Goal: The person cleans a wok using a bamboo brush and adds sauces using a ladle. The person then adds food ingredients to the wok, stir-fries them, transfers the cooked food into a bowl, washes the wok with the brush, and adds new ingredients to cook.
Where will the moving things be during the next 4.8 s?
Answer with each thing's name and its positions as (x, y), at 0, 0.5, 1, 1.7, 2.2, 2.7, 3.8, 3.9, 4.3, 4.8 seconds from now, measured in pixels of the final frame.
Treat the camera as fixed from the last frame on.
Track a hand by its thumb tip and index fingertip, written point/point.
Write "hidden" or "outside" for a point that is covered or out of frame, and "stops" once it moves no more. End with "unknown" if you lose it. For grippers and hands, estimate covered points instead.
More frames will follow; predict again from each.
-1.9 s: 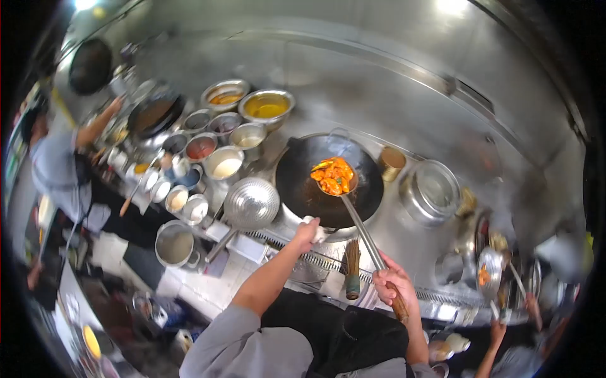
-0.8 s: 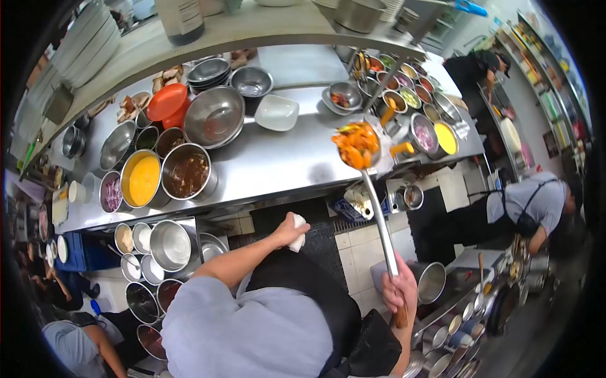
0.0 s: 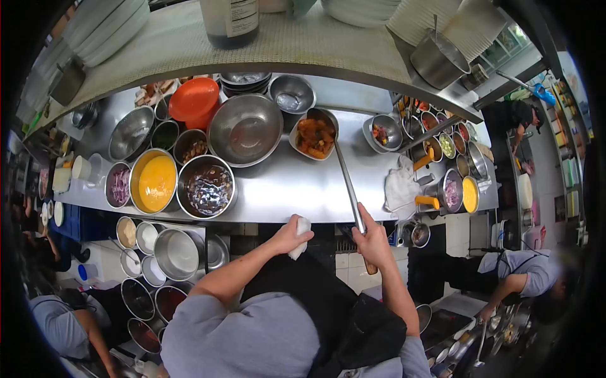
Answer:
long steel ladle with wooden handle: (349, 186) (355, 182) (362, 188) outside outside outside outside outside outside outside
small folded white cloth: (300, 237) (304, 229) (317, 234) (360, 323) outside outside hidden hidden hidden outside
left hand: (311, 232)/(300, 218) (316, 224)/(305, 211) (328, 228)/(317, 215) (357, 324)/(368, 318) outside outside outside outside outside outside
right hand: (356, 229)/(362, 202) (361, 235)/(369, 208) (365, 240)/(374, 216) outside outside outside outside outside outside outside

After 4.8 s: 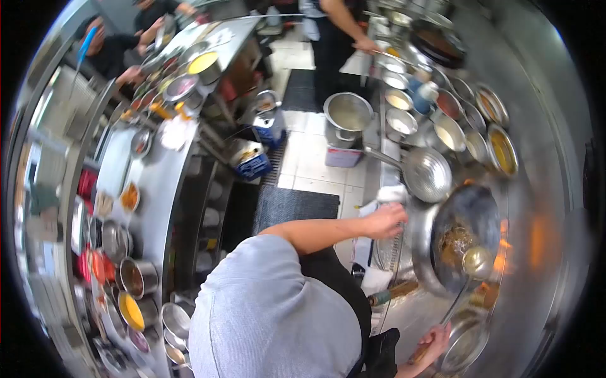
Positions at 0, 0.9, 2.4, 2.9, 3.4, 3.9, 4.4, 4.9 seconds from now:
long steel ladle with wooden handle: (453, 305) hidden hidden hidden (442, 272) (442, 288) (442, 304) (482, 311)
crumpled white towel: (176, 131) (176, 131) (227, 195) (206, 221) (211, 236) (191, 225) hidden hidden
left hand: (398, 229)/(404, 220) (139, 153)/(141, 158) (221, 187)/(213, 187) (198, 205)/(204, 206) (205, 226)/(211, 226) (186, 228)/(197, 230) (274, 165)/(273, 167) (436, 257)/(444, 254)
right hand: (443, 325)/(446, 319) (390, 252)/(408, 240) (416, 275)/(426, 263) (428, 286)/(441, 277) (424, 289)/(439, 283) (422, 293)/(437, 286) (418, 316)/(433, 318) (472, 316)/(472, 315)

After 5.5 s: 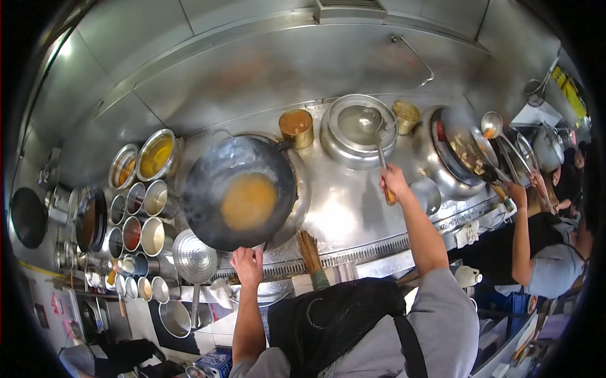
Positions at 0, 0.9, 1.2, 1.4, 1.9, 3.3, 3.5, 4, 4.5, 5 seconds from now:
long steel ladle with wooden handle: (381, 155) (362, 170) (380, 149) (374, 151) (309, 201) (202, 231) (196, 233) (201, 234) (196, 241) (219, 241)
bamboo wok brush: (313, 261) (313, 261) (313, 261) (313, 261) (313, 261) (242, 202) (230, 193) (236, 174) (247, 212) (249, 216)
large black wok: (240, 193) (239, 195) (239, 195) (237, 197) (231, 199) (243, 219) stops
left hand: (260, 249)/(255, 253) (246, 199)/(245, 195) (235, 231)/(235, 224) (251, 254)/(252, 246) (265, 258)/(258, 246) (155, 260)/(152, 259) (148, 257)/(144, 256) (155, 262)/(152, 263) (153, 270)/(150, 269) (190, 282)/(185, 269)
right hand: (383, 167)/(386, 166) (361, 209)/(370, 186) (379, 169)/(382, 164) (376, 164)/(380, 170) (304, 229)/(306, 230) (247, 216)/(248, 203) (228, 203)/(235, 191) (242, 196)/(242, 178) (244, 217)/(250, 204) (245, 225)/(253, 210)

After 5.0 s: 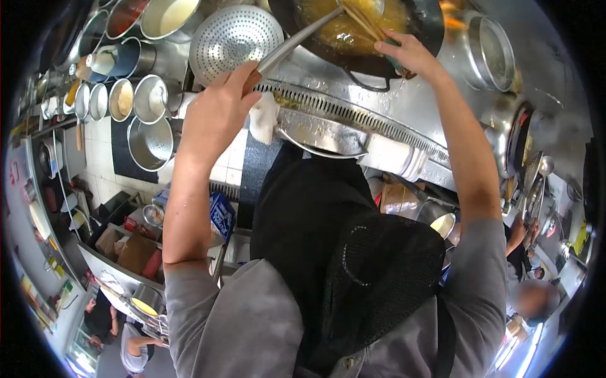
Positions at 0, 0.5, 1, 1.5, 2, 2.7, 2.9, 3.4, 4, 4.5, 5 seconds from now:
long steel ladle with wooden handle: (295, 40) (291, 46) (314, 24) stops
small folded white cloth: (263, 117) (263, 117) (263, 117) (259, 110) (290, 113) (339, 107) (310, 118) (339, 108) (310, 120) (331, 114) (258, 109)
bamboo wok brush: (375, 34) (427, 27) (442, 141) (434, 153) (432, 152) (433, 154) (434, 154) (434, 156) (436, 159) (435, 160) (441, 163)
left hand: (251, 91)/(250, 62) (262, 94)/(258, 68) (282, 184)/(282, 178) (265, 120)/(240, 101) (294, 123)/(284, 106) (355, 106)/(327, 93) (326, 119)/(308, 95) (350, 109)/(339, 96) (304, 116)/(311, 110) (328, 123)/(329, 104) (261, 117)/(243, 102)
right hand: (377, 44)/(383, 31) (420, 30)/(440, 14) (439, 152)/(443, 149) (431, 170)/(433, 163) (429, 171)/(430, 163) (429, 174)/(431, 165) (429, 173)/(432, 165) (428, 173)/(431, 167) (428, 172)/(434, 168) (428, 170)/(435, 169) (438, 179)/(439, 172)

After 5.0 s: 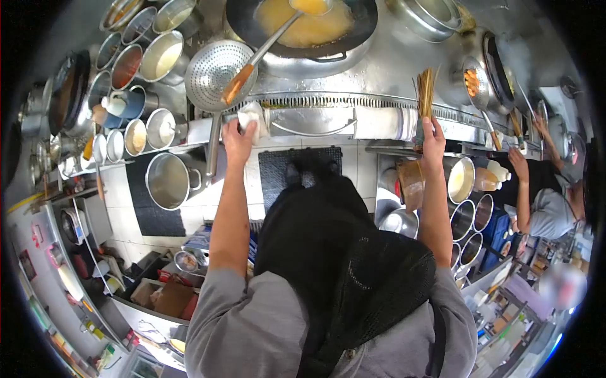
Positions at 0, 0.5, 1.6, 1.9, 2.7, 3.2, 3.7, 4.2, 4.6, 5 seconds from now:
long steel ladle with wooden handle: (273, 40) (273, 40) (273, 40) (280, 36) (271, 41) (277, 36) (288, 22) (349, 50) (402, 89) (399, 95)
bamboo wok brush: (424, 104) (426, 96) (424, 23) (322, 1) outside outside outside (459, 6) (479, 72) (352, 28)
left hand: (256, 124)/(239, 118) (295, 162)/(308, 166) (249, 88)/(240, 69) (255, 73)/(253, 56) (247, 71)/(262, 73) (255, 68)/(256, 67) (276, 80)/(270, 67) (300, 113)/(299, 85) (370, 138)/(366, 119) (381, 146)/(378, 131)
right hand: (427, 116)/(428, 114) (431, 107)/(429, 105) (430, 38)/(429, 31) (342, 13)/outside (321, 11)/outside (333, 11)/outside (367, 7)/outside (484, 24)/outside (491, 85)/(489, 70) (382, 37)/(372, 21)

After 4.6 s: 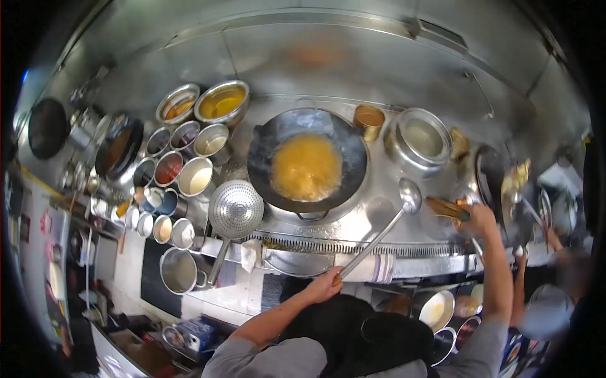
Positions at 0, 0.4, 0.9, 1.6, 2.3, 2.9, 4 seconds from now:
small folded white cloth: (251, 255) (251, 255) (249, 251) (249, 258) (232, 259) (232, 251) (233, 251)
bamboo wok brush: (449, 210) (329, 194) (327, 180) (327, 186) (318, 149) (326, 167) (332, 169)
left hand: (341, 282)/(341, 266) (349, 289)/(351, 275) (247, 259)/(233, 244) (253, 254)/(246, 247) (230, 251)/(230, 243) (229, 242)/(234, 237) (231, 241)/(232, 237)
right hand: (460, 220)/(460, 204) (350, 202)/(346, 185) (338, 187)/(336, 172) (336, 194)/(333, 178) (321, 164)/(327, 149) (327, 181)/(329, 170) (340, 180)/(340, 168)

